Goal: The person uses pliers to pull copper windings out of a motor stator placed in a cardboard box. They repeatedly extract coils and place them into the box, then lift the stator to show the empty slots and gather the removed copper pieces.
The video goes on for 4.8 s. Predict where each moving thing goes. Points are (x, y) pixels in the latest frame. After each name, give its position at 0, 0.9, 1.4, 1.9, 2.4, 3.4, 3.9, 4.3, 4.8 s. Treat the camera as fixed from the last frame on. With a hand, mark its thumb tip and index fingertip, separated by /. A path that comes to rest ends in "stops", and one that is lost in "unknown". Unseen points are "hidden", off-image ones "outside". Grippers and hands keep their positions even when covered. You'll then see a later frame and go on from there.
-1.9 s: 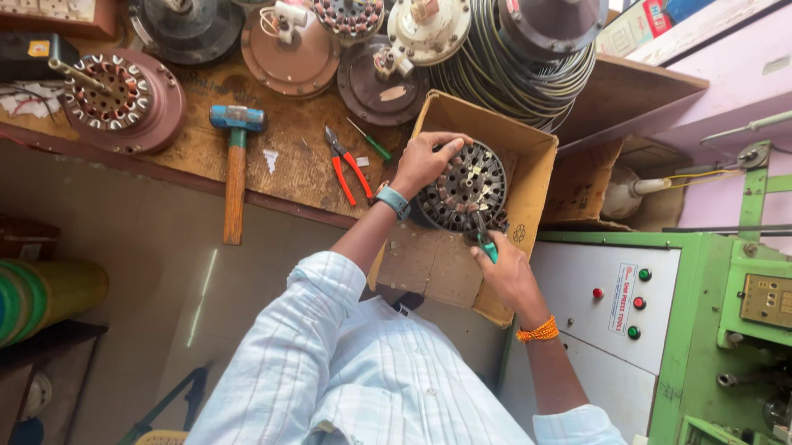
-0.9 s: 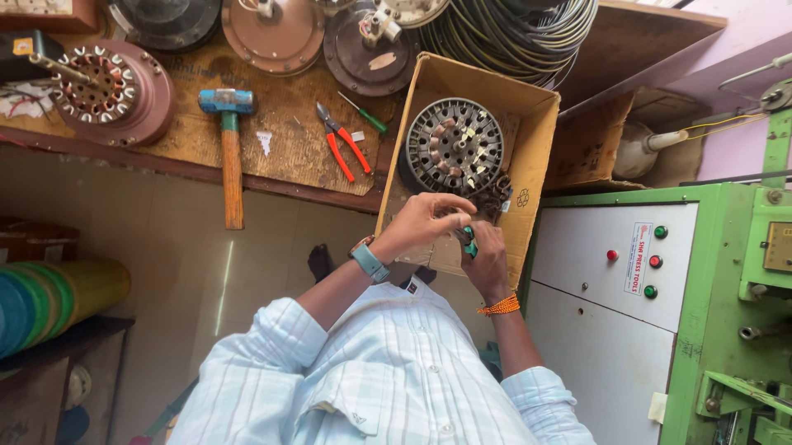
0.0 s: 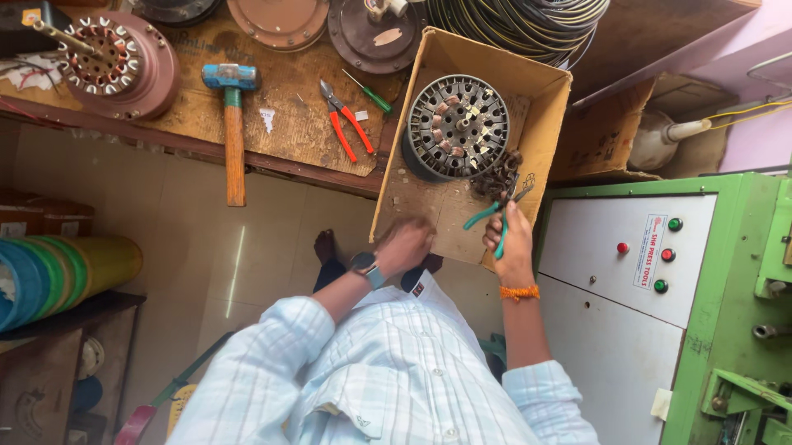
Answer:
green-handled pliers: (502, 210) (475, 195) (482, 191) (473, 189) (481, 194) (498, 206) (489, 208) (478, 195) (485, 201)
slotted motor stator with shaft: (458, 126) (459, 133) (452, 139) (451, 138) (455, 138) (454, 143) (455, 146) (456, 143) (461, 142)
left hand: (433, 239)/(437, 234) (423, 103)/(427, 89) (459, 89)/(470, 93) (458, 90)/(469, 96) (460, 89)/(470, 96) (461, 97)/(455, 54) (446, 99)/(453, 90) (454, 93)/(462, 95) (456, 92)/(464, 94)
right hand: (513, 202)/(501, 196) (479, 207)/(487, 189) (485, 205)/(489, 188) (476, 203)/(483, 184) (475, 213)/(485, 215) (515, 197)/(494, 207) (493, 218)/(500, 196) (477, 203)/(485, 182) (478, 216)/(488, 218)

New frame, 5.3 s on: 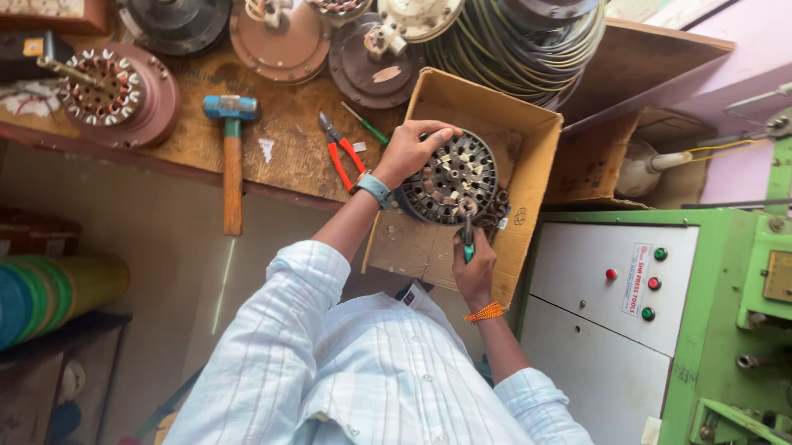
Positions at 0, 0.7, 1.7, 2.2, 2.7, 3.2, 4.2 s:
green-handled pliers: (468, 236) (507, 242) (471, 233) (471, 233) (464, 238) (485, 249) (456, 300)
small copper coil: hidden hidden (460, 203) (461, 201) (462, 210) (496, 220) (443, 275)
left hand: (450, 130)/(458, 130) (431, 130)/(433, 128) (449, 133)/(458, 132) (452, 134)/(460, 134) (448, 135)/(456, 135) (450, 135)/(453, 130) (441, 269)/(450, 265)
right hand: (458, 236)/(466, 238) (510, 247)/(517, 230) (472, 247)/(477, 225) (463, 249)/(474, 246) (456, 237)/(464, 234) (465, 250)/(464, 254) (451, 298)/(456, 290)

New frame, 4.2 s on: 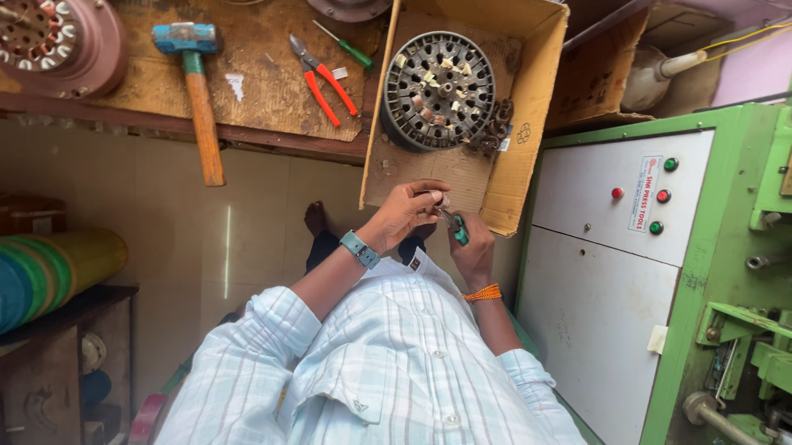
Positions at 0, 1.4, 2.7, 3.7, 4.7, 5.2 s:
green-handled pliers: (455, 225) (483, 176) (482, 150) (488, 145) (487, 171) (485, 156)
small copper coil: hidden hidden (462, 112) (463, 114) (492, 133) hidden
left hand: (436, 193)/(446, 188) (428, 30)/outside (454, 40)/(466, 43) (457, 39)/(468, 42) (453, 34)/(465, 27) (429, 37)/(440, 22)
right hand: (450, 224)/(455, 215) (483, 189)/(493, 166) (482, 160)/(484, 132) (483, 167)/(500, 124) (465, 175)/(463, 173) (506, 146)/(492, 167)

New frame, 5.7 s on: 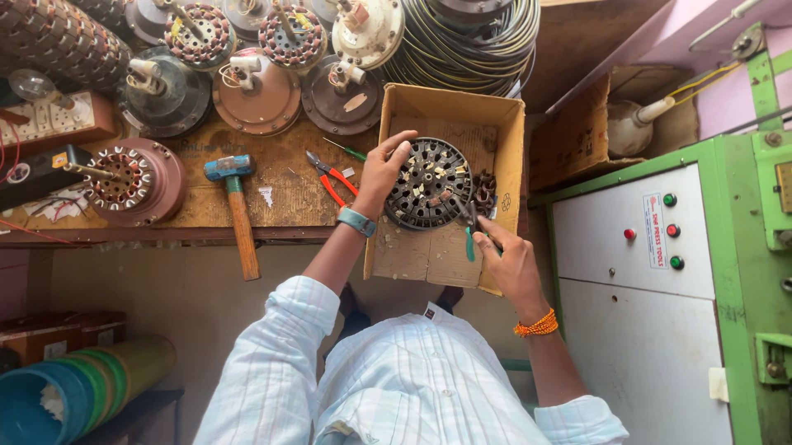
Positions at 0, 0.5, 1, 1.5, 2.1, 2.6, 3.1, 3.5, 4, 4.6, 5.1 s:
green-handled pliers: (471, 226) (455, 224) (460, 226) (467, 228) (468, 248) (478, 232) (456, 227) (442, 228) (457, 221) (464, 229) (473, 233)
small copper coil: hidden hidden hidden hidden hidden hidden (434, 195) (426, 197) (438, 193) (474, 193) hidden
left hand: (409, 143)/(417, 134) (411, 143)/(420, 142) (414, 146)/(422, 144) (412, 145)/(421, 142) (401, 140)/(410, 137) (387, 149)/(393, 144) (404, 139)/(410, 134) (402, 138)/(409, 134) (407, 135)/(412, 132) (403, 133)/(411, 130) (395, 133)/(398, 126)
right hand: (477, 234)/(482, 215) (457, 234)/(459, 210) (453, 242)/(466, 216) (459, 238)/(466, 235) (464, 241)/(455, 251) (487, 234)/(478, 229) (462, 232)/(466, 213) (443, 232)/(447, 210) (451, 237)/(462, 231) (448, 229)/(443, 231) (486, 217)/(468, 220)

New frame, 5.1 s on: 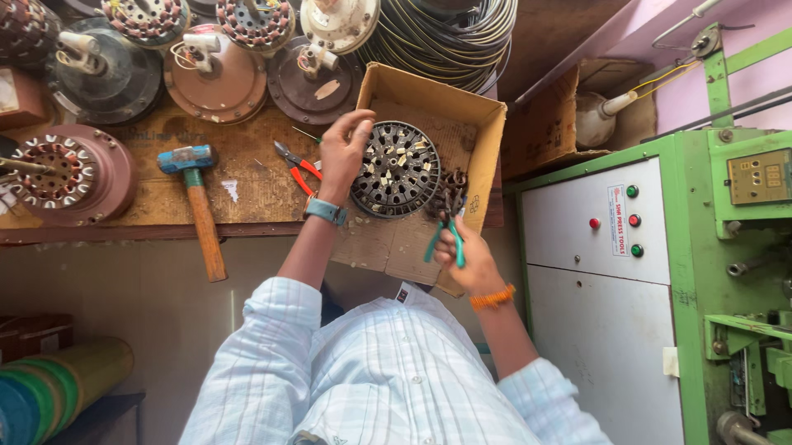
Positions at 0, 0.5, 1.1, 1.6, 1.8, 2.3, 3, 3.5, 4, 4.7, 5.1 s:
green-handled pliers: (447, 227) (522, 203) hidden hidden hidden hidden hidden hidden (496, 202) stops
slotted motor stator with shaft: (395, 168) (400, 169) (400, 169) (400, 169) (400, 169) (389, 177) (427, 163) (386, 170) (393, 166) stops
left hand: (366, 126)/(370, 118) (346, 196)/(336, 177) (355, 217)/(339, 195) (352, 215)/(337, 194) (330, 213)/(332, 206) (280, 237)/(290, 231) (251, 244)/(286, 236) (364, 220)/(354, 187) (364, 154)/(349, 129) (374, 192)/(363, 166) (383, 210)/(371, 177)
right hand: (459, 212)/(442, 215) (537, 200)/(526, 205) (491, 183)/(490, 177) (491, 183)/(489, 180) (519, 168)/(514, 159) (370, 223)/(331, 155) (403, 195)/(438, 100) (408, 179)/(409, 157) (416, 194)/(412, 186) (408, 205)/(400, 202) (397, 206)/(390, 190)

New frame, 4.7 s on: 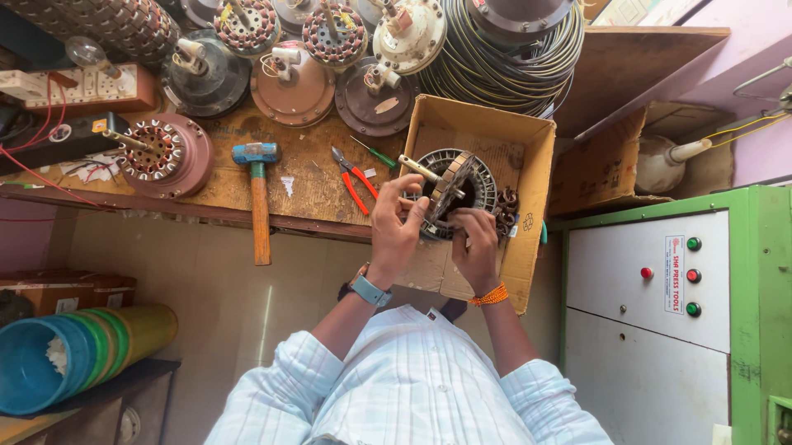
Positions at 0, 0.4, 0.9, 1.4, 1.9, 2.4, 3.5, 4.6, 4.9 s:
slotted motor stator with shaft: (448, 187) (448, 188) (459, 194) (472, 210) (483, 205) (483, 204) (472, 208) (323, 199) (318, 200)
left hand: (428, 207)/(422, 182) (433, 225)/(429, 192) (435, 231)/(442, 198) (427, 217)/(432, 207) (381, 227)/(384, 220) (425, 210)/(441, 205) (467, 201)/(463, 188) (318, 196)/(312, 184) (318, 199)/(312, 186)
right hand: (458, 225)/(451, 220) (448, 224)/(444, 207) (466, 228)/(459, 201) (504, 232)/(503, 215) (499, 223)/(489, 228) (501, 223)/(489, 222) (536, 271)/(530, 264) (458, 247)/(478, 225) (443, 244)/(447, 231)

